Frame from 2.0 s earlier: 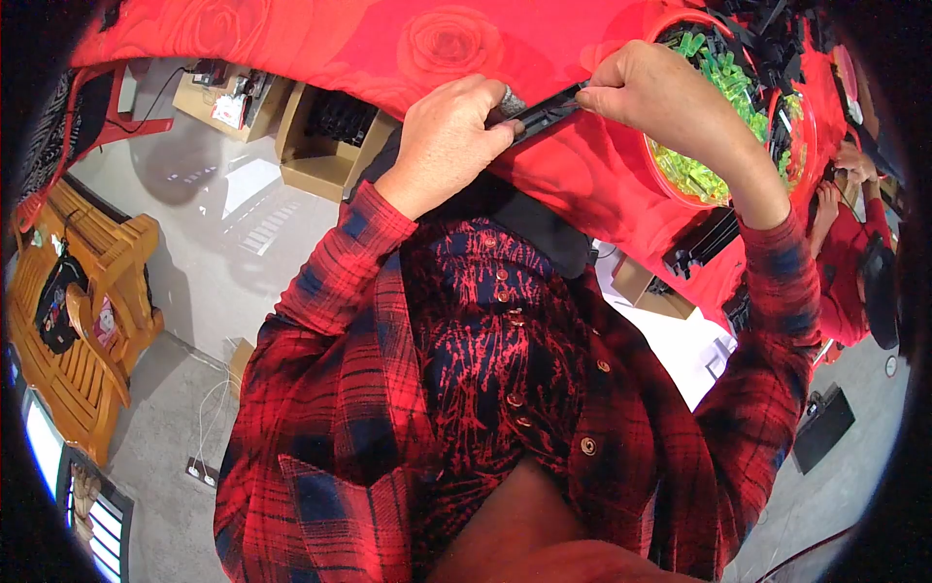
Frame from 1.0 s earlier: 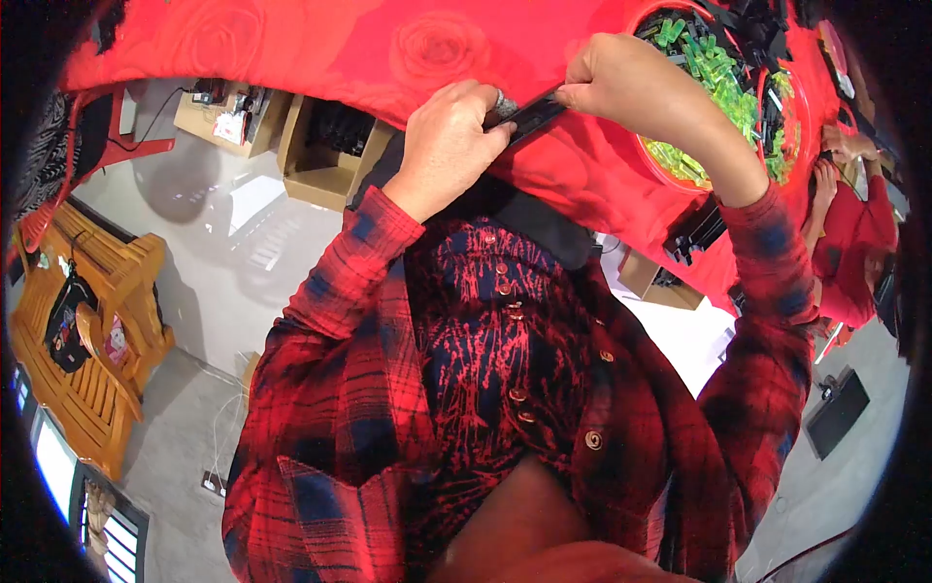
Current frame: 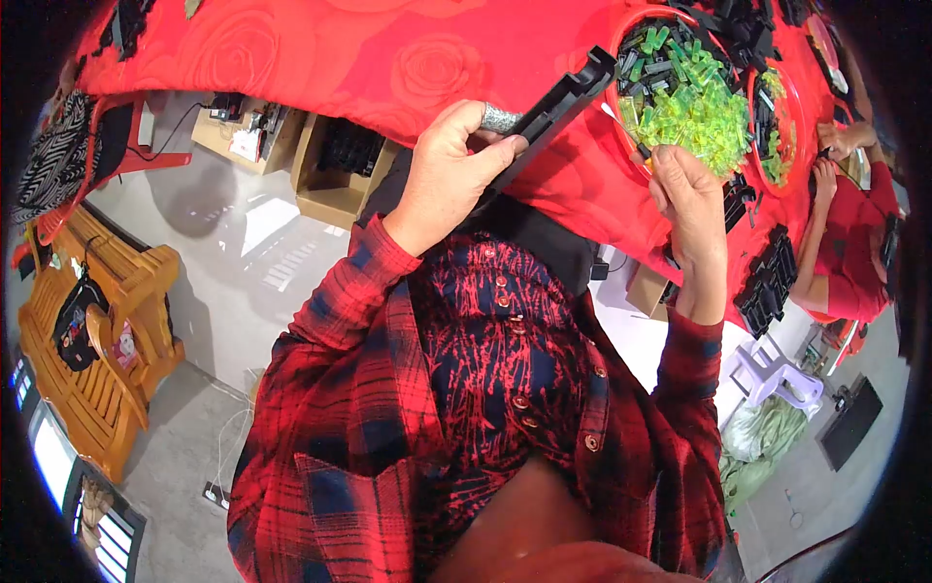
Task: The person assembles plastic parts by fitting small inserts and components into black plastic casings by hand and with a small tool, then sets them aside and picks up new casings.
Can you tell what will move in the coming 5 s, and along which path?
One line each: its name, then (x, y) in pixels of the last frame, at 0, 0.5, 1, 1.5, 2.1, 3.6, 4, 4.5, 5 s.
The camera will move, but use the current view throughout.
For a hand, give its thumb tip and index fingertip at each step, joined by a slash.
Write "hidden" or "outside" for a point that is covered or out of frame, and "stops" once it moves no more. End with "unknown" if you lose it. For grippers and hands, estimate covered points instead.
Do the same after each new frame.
long black plastic casing: (536, 128) (480, 86) (519, 112) (518, 129) (516, 141) (511, 143) (515, 142) (533, 143) (527, 144)
small yellow-handled screwdriver: (651, 157) (553, 151) (570, 144) (621, 157) (579, 153) hidden (601, 144) (775, 140) hidden
left hand: (517, 147)/(511, 133) (477, 118)/(463, 106) (469, 85)/(474, 52) (481, 147)/(488, 115) (484, 160)/(480, 134) (488, 161)/(484, 133) (489, 161)/(486, 132) (496, 159)/(491, 128) (489, 166)/(482, 133)
right hand: (660, 148)/(642, 158) (509, 154)/(534, 148) (552, 158)/(551, 148) (624, 163)/(630, 156) (585, 155)/(603, 167) (579, 154)/(593, 161) (605, 151)/(622, 160) (772, 149)/(775, 134) (813, 129)/(815, 132)

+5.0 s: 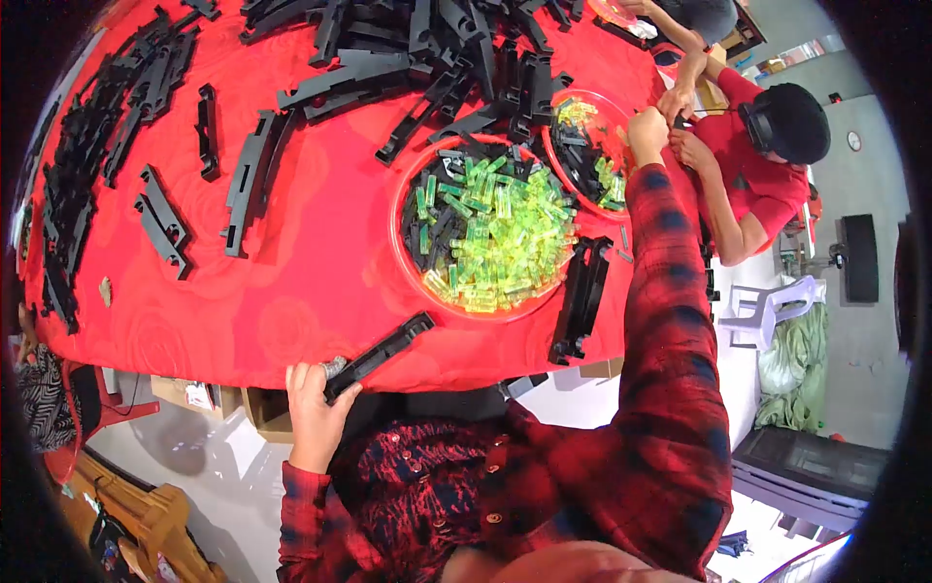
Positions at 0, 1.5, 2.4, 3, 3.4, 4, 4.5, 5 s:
long black plastic casing: (373, 359) (413, 437) (409, 457) (408, 460) (412, 465) (407, 466) stops
left hand: (355, 390)/(335, 371) (385, 467)/(384, 439) (386, 459)/(411, 460) (380, 456)/(412, 459) (382, 465)/(414, 468) (382, 458)/(414, 469) (383, 456)/(414, 461) (388, 456)/(409, 450)
right hand: (637, 115)/(641, 115) (452, 395)/(446, 384) (444, 415)/(439, 382) (458, 424)/(449, 413) (460, 436)/(453, 431) (454, 436)/(447, 430) (449, 435)/(440, 426) (426, 462)/(417, 450)

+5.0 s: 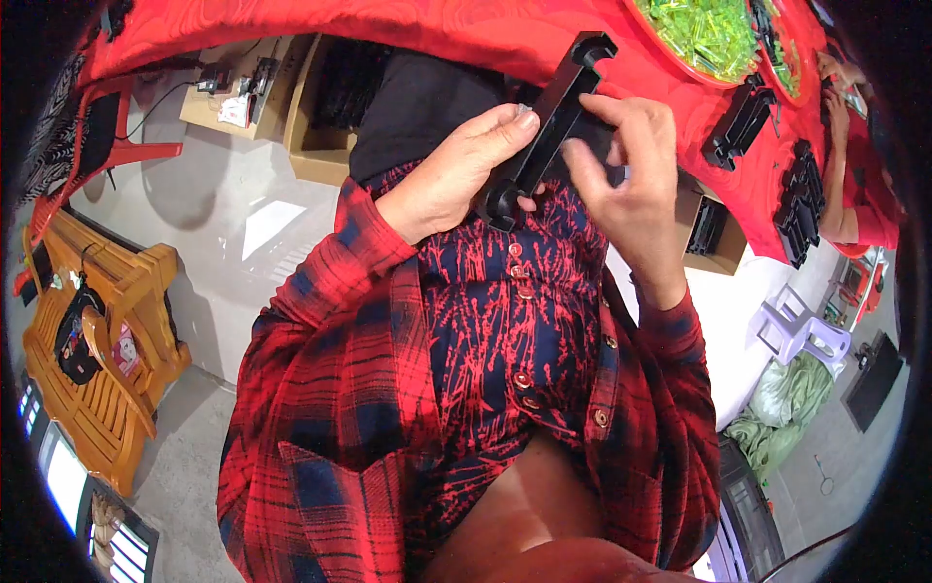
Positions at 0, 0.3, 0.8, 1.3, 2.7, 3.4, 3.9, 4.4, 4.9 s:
long black plastic casing: (546, 131) (548, 122) (540, 119) (542, 110) (504, 83) (512, 88) stops
left hand: (528, 114)/(552, 131) (536, 127)/(549, 132) (528, 120)/(545, 122) (521, 113)/(536, 127) (470, 71)/(502, 91) (475, 76)/(508, 94) (495, 90)/(513, 89) (491, 87)/(507, 90) (488, 89)/(496, 78)
right hand: (581, 145)/(593, 106) (551, 162)/(574, 98) (543, 152)/(562, 96) (539, 151)/(565, 96) (610, 98)/(608, 77) (568, 107)/(565, 83) (512, 123)/(531, 56) (511, 118)/(535, 72) (507, 120)/(533, 70)

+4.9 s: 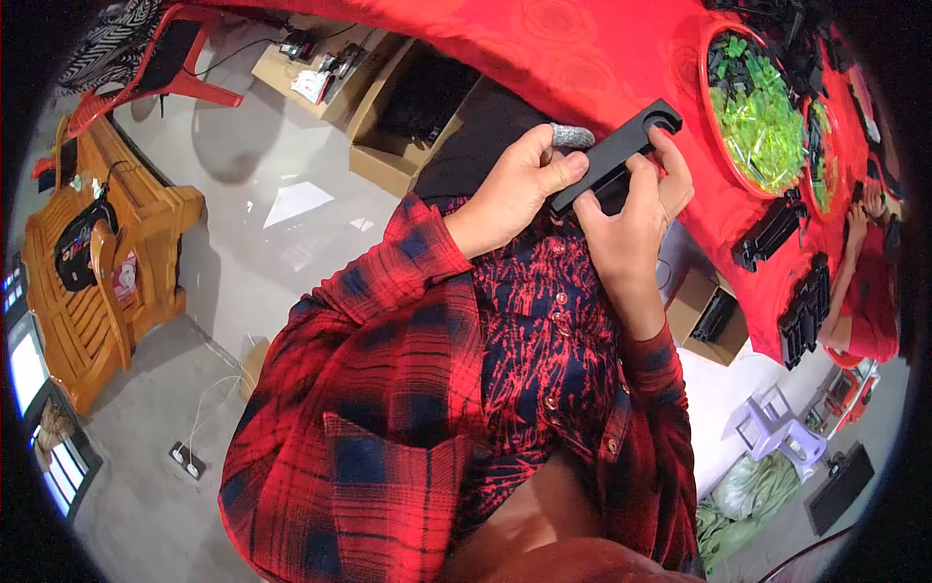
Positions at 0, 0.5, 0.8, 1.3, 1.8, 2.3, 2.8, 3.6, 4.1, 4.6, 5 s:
long black plastic casing: (600, 163) (549, 139) (535, 138) (423, 134) (409, 102) hidden hidden hidden hidden hidden hidden
left hand: (582, 158)/(588, 148) (527, 141)/(523, 120) (509, 144)/(505, 125) (390, 121)/(430, 139) (424, 117)/(410, 112) (425, 88)/(420, 70) (423, 91)/(419, 77) (401, 111)/(394, 101) outside outside outside
right hand: (586, 188)/(623, 154) (537, 174)/(568, 132) (528, 172)/(554, 135) (631, 134)/(633, 114) (681, 127)/(673, 112) (677, 136)/(674, 118) stops

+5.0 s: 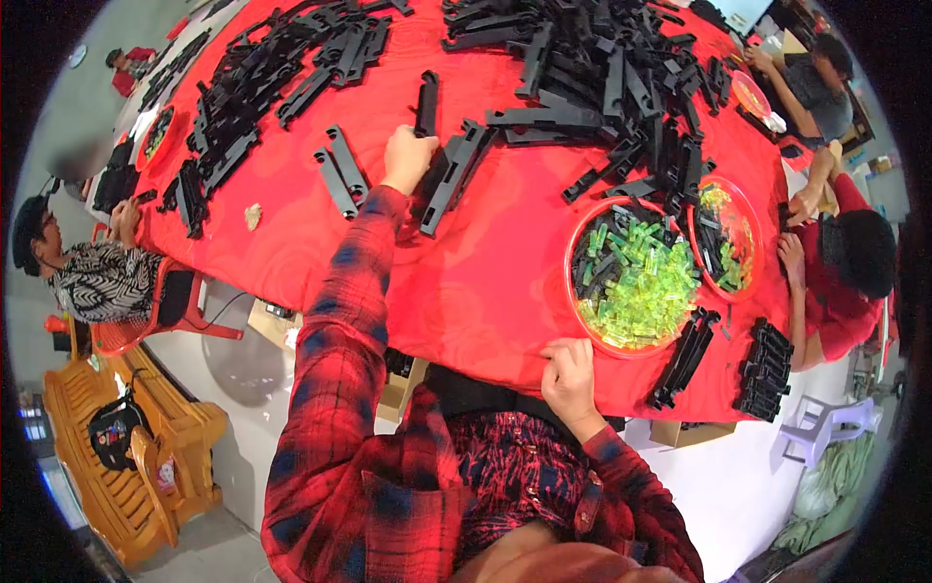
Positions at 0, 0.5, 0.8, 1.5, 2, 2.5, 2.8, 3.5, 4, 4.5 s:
long black plastic casing: (427, 108) (445, 84) (452, 79) (452, 79) (452, 79) (452, 79) (452, 79) (452, 79) hidden hidden
long black plastic casing: (456, 179) (456, 179) (456, 179) (484, 194) (481, 191) (528, 259) (528, 259) (528, 259) (528, 259) (518, 235)
long black plastic casing: (542, 117) (542, 117) (542, 117) (542, 117) (542, 117) (542, 117) (557, 122) (545, 141) (502, 228) (484, 232)
left hand: (432, 140)/(415, 139) (452, 108)/(444, 120) (467, 128)/(433, 112) (475, 221)/(471, 198) (476, 216)/(469, 184) (528, 186)/(512, 143) (544, 160)/(528, 107) (521, 150)/(521, 139) (466, 264)/(460, 231) (457, 281)/(438, 252)
right hand: (556, 361)/(550, 353) (555, 363)/(551, 353) (555, 361)/(549, 353) (555, 360)/(549, 352) (554, 362)/(549, 354) (555, 361)/(550, 352) (555, 362)/(551, 353) (553, 362)/(550, 354) (556, 360)/(548, 351) (508, 274)/(516, 241)

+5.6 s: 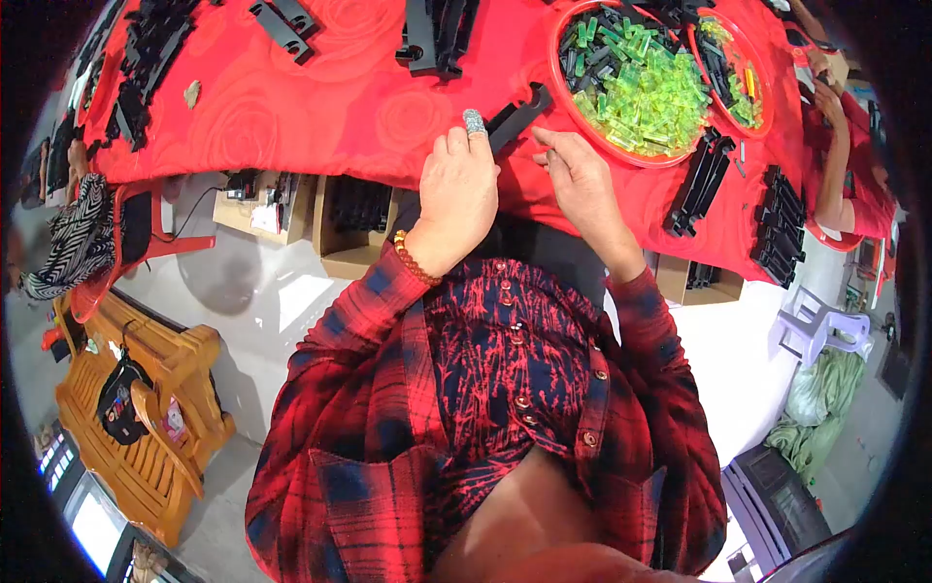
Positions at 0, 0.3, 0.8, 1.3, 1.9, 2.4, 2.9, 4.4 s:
long black plastic casing: (498, 134) (503, 132) (502, 151) (502, 151) (502, 151) (502, 151) (502, 151) (529, 149)
left hand: (490, 169)/(471, 123) (494, 170)/(478, 117) (444, 88)/(437, 41) (536, 253)/(560, 8) outside unknown
right hand: (554, 155)/(538, 132) (577, 160)/(564, 136) (780, 180)/(771, 128) (862, 292)/(854, 225) unknown

